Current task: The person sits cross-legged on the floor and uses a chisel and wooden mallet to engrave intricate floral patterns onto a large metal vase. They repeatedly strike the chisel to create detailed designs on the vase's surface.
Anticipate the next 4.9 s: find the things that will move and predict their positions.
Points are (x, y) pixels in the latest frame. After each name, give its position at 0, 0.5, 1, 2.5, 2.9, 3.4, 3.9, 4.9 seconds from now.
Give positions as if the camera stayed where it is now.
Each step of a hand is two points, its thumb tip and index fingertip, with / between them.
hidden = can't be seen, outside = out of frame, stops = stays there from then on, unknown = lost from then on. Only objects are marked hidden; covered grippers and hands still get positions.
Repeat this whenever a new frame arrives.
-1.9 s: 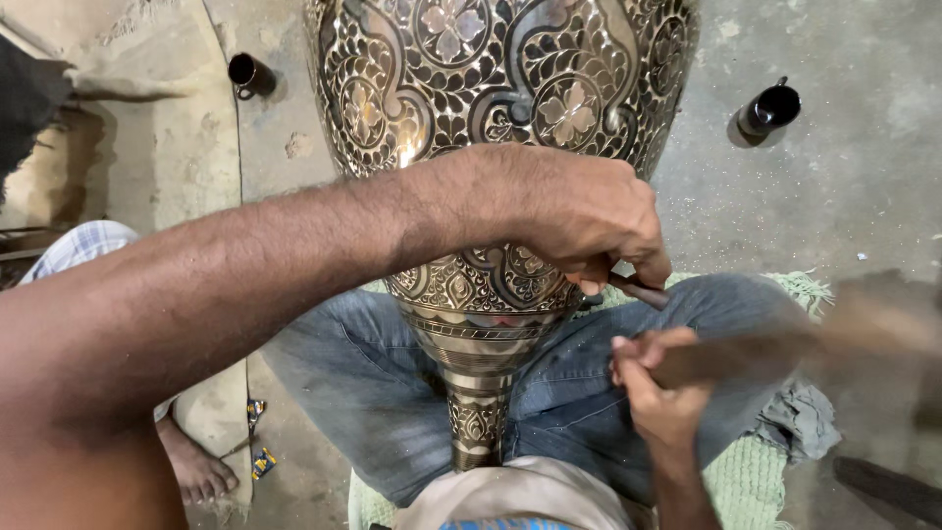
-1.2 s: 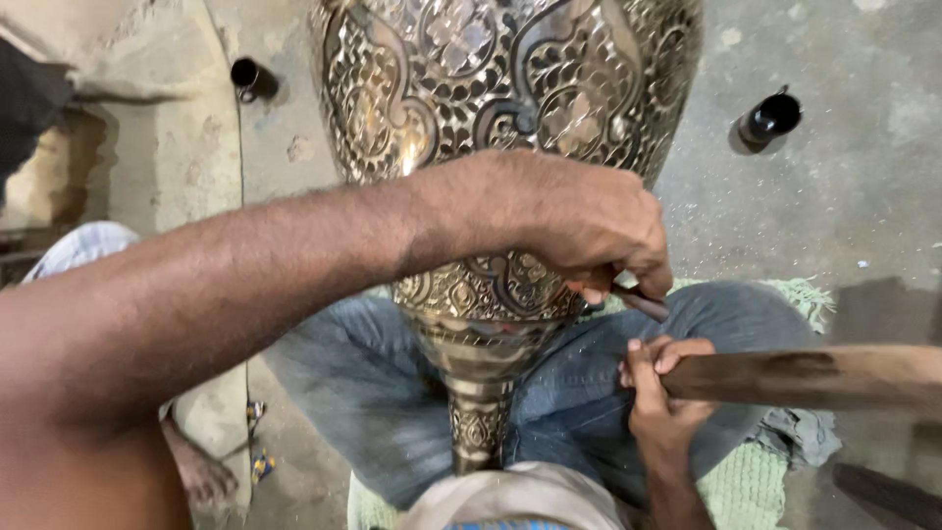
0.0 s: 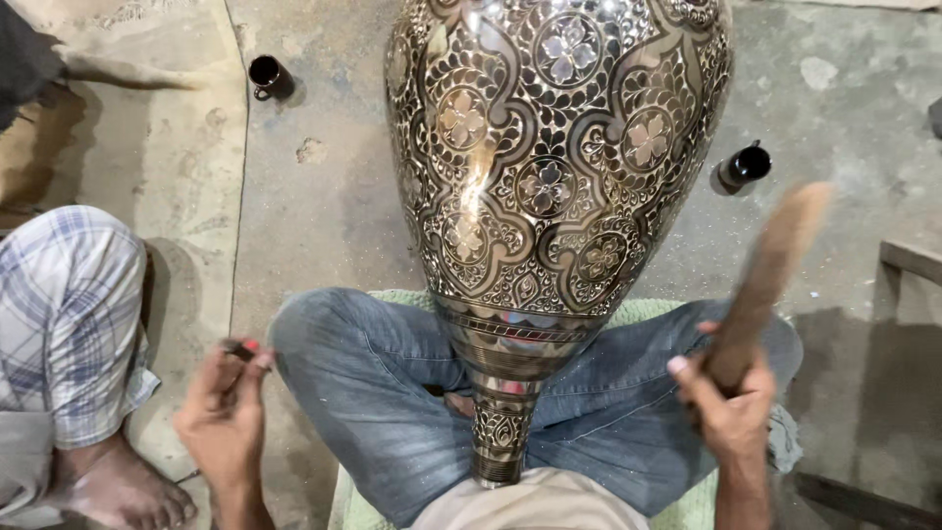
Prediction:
large engraved metal vase: (548, 177) (548, 177) (548, 177) (537, 180) (539, 144) (537, 138) (522, 136) (510, 124)
small metal chisel: (238, 349) (261, 247) (338, 124) (354, 109) (355, 102) (355, 93) (353, 92) hidden
wooden mallet stick: (762, 294) (675, 380) (619, 480) (566, 454) stops
left hand: (260, 359)/(244, 344) (286, 245)/(281, 230) (363, 132)/(342, 90) (363, 38)/(377, 44) (396, 46)/(488, 42) (318, 51)/(381, 56) (311, 29)/(355, 45) (323, 23)/(410, 18)
right hand: (678, 366)/(704, 334) (623, 425)/(642, 398) (675, 498)/(654, 480) (756, 197)/(746, 208) outside/(697, 1) (665, 67)/(624, 77) (636, 83)/(600, 87) (590, 78)/(584, 59)

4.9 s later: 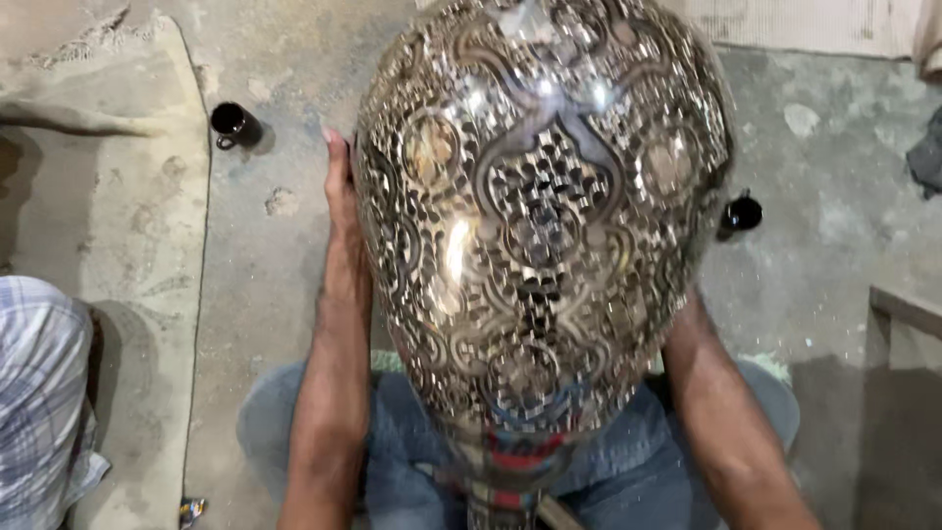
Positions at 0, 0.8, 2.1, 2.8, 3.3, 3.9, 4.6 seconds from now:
large engraved metal vase: (537, 228) (531, 314) stops
small metal chisel: hidden (204, 413) (652, 387) (632, 380) (631, 390) (633, 381) (635, 374)
wooden mallet stick: (556, 514) (556, 514) (823, 412) (752, 372) (736, 327) (727, 345) (699, 330)
left hand: (313, 93)/(408, 81) (238, 390)/(220, 399) (627, 393)/(684, 381) (616, 390)/(661, 381) (582, 396)/(632, 380) (580, 401)/(628, 369) (580, 387)/(635, 358)
right hand: (603, 145)/(594, 124) (717, 488)/(708, 463) (741, 494)/(773, 453) (744, 445)/(779, 414) (778, 396)/(791, 378) (790, 414)/(778, 395) (769, 368)/(776, 366)

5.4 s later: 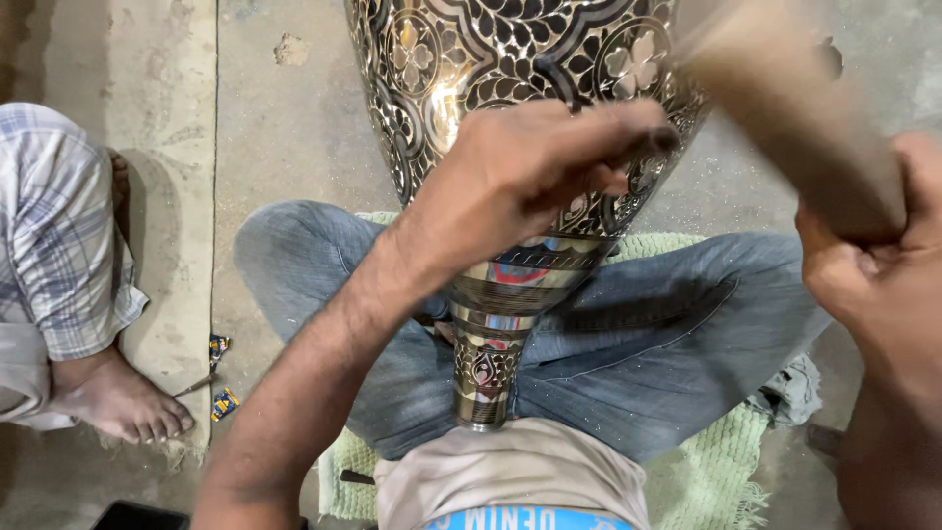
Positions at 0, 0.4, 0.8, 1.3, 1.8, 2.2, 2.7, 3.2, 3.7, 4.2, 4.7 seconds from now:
small metal chisel: (645, 144) (649, 154) (653, 164) (650, 166) (651, 158) (665, 162) (665, 153) (665, 154) (661, 156) (664, 143) (658, 163)
wooden mallet stick: (802, 125) (698, 160) (829, 168) (791, 160) (929, 188) (764, 102) (909, 144) (796, 138) (719, 136) (933, 159) (881, 141)
left hand: (600, 173)/(659, 118) (579, 195)/(650, 121) (595, 193)/(647, 146) (580, 181)/(656, 142) (572, 184)/(643, 127) (600, 182)/(673, 124) (595, 188)/(666, 119) (576, 184)/(678, 119) (595, 172)/(672, 125) (611, 178)/(651, 123) (593, 187)/(658, 130)
right hand: (820, 216)/(842, 211) (790, 206)/(795, 193) (788, 193)/(801, 179) (794, 197)/(809, 191) (828, 200)/(839, 192) (806, 190)/(824, 189) (793, 192)/(802, 186) (800, 196)/(814, 197) (806, 197)/(818, 199) (826, 192)/(837, 200) (822, 186)/(847, 171)

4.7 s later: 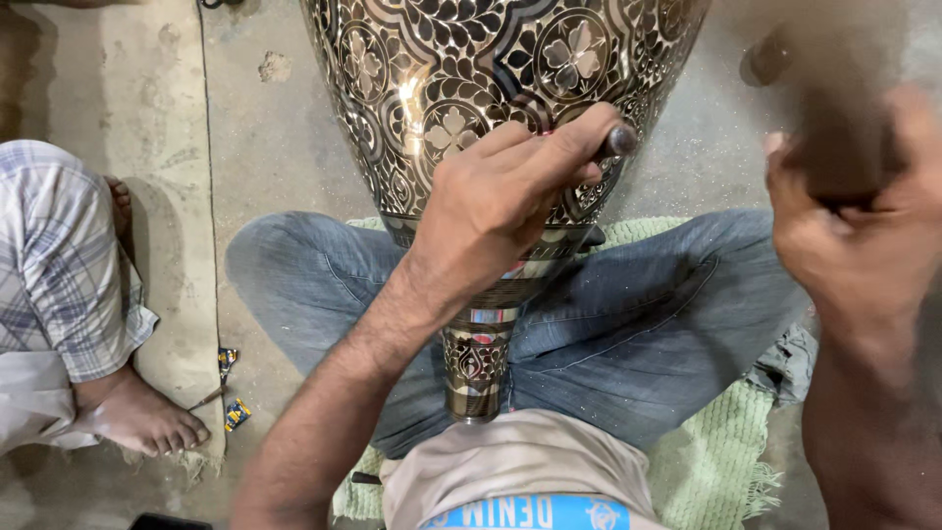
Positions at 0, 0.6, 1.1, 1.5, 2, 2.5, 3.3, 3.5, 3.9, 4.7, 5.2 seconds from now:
small metal chisel: (612, 143) (608, 142) (600, 148) (611, 142) (598, 132) (615, 160) (622, 156) (627, 158) (622, 146) (608, 168) (609, 169)
wooden mallet stick: (839, 103) (748, 101) (676, 107) (853, 100) (813, 96) (795, 119) (851, 135) (800, 162) (873, 166) (842, 170) (840, 160)
left hand: (556, 172)/(604, 110) (574, 174)/(602, 124) (534, 191)/(597, 117) (552, 166)/(597, 123) (568, 169)/(594, 109) (567, 176)/(619, 125) (558, 189)/(615, 127) (555, 186)/(611, 134) (561, 175)/(614, 118) (539, 206)/(597, 136) (538, 195)/(604, 145)
right hand: (786, 153)/(808, 136) (779, 170)/(793, 155) (765, 163)/(780, 156) (762, 168)/(775, 170) (788, 162)/(790, 133) (752, 181)/(768, 168) (760, 181)/(765, 186) (771, 197)/(776, 196) (789, 198)/(791, 187) (742, 195)/(756, 194) (743, 198)/(758, 200)

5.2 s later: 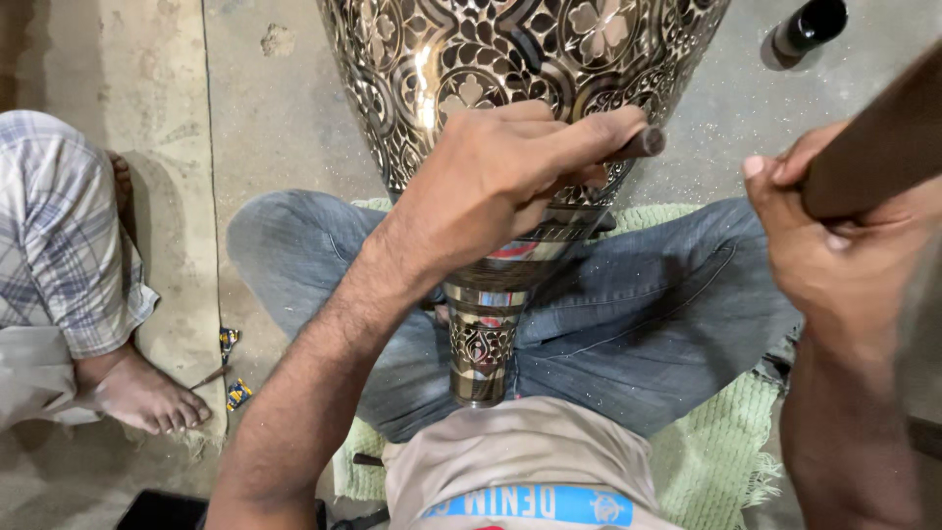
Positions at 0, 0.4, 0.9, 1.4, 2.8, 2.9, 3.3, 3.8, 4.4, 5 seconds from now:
small metal chisel: (634, 144) (639, 145) (636, 134) (638, 133) (537, 153) hidden hidden hidden (552, 127) (499, 174)
wooden mallet stick: (880, 140) (802, 146) (772, 104) (844, 147) (586, 107) (598, 137) (588, 110) (590, 130) (885, 130) (651, 85)
left hand: (555, 172)/(632, 117) (554, 177)/(639, 108) (575, 158)/(632, 108) (579, 168)/(635, 98) (537, 167)/(541, 142) (532, 170)/(538, 136) (528, 173)/(552, 125) (506, 194)/(543, 162) (502, 170)/(549, 94) (523, 184)/(508, 145)
right hand: (772, 180)/(787, 183) (763, 184)/(774, 189) (785, 181)/(797, 183) (788, 180)/(798, 184) (767, 191)/(740, 101) (767, 193)/(733, 106) (754, 192)/(751, 92) (800, 190)/(737, 84) (818, 181)/(831, 164) (788, 160)/(759, 66)

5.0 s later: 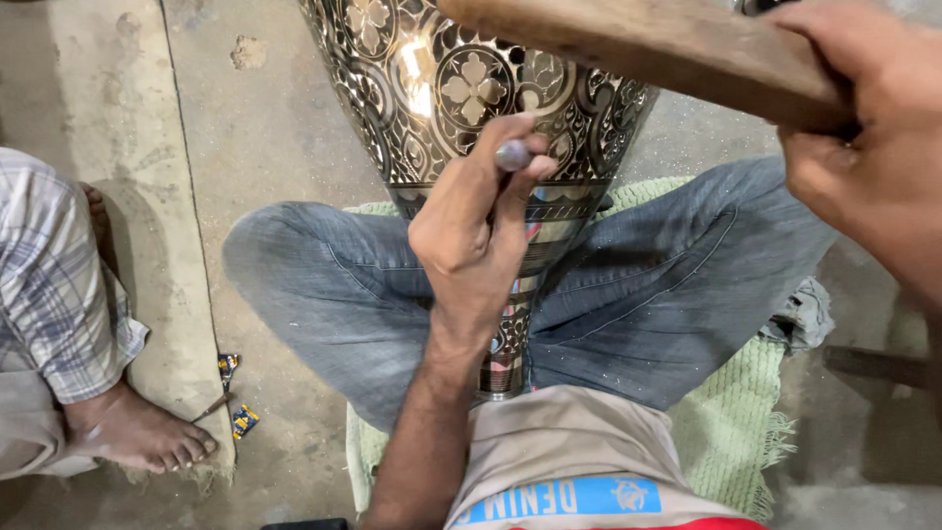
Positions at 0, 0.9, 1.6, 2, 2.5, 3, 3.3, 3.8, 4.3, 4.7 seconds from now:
small metal chisel: (514, 155) hidden hidden hidden hidden (490, 183) (476, 153) (446, 92) (478, 172) (471, 175)
wooden mallet stick: (655, 52) (525, 144) (560, 143) (588, 140) (493, 180) (571, 91) (500, 208) (859, 169) (684, 95) (558, 70)
left hand: (537, 163)/(523, 123) (500, 193)/(496, 212) (501, 195)/(500, 202) (501, 181)/(503, 156) (498, 178)/(489, 195) (515, 175)/(500, 153) (520, 185)/(512, 173) (470, 131)/(454, 74) (501, 166)/(480, 131) (494, 166)/(483, 150)
right hand: (797, 110)/(764, 19) (790, 150)/(731, 84) (810, 136)/(747, 76) (804, 135)/(747, 87) (783, 127)/(744, 84) (770, 92)/(732, 48) (771, 158)/(709, 100) (722, 237)/(744, 229) (749, 206)/(765, 123) (785, 123)/(704, 46)

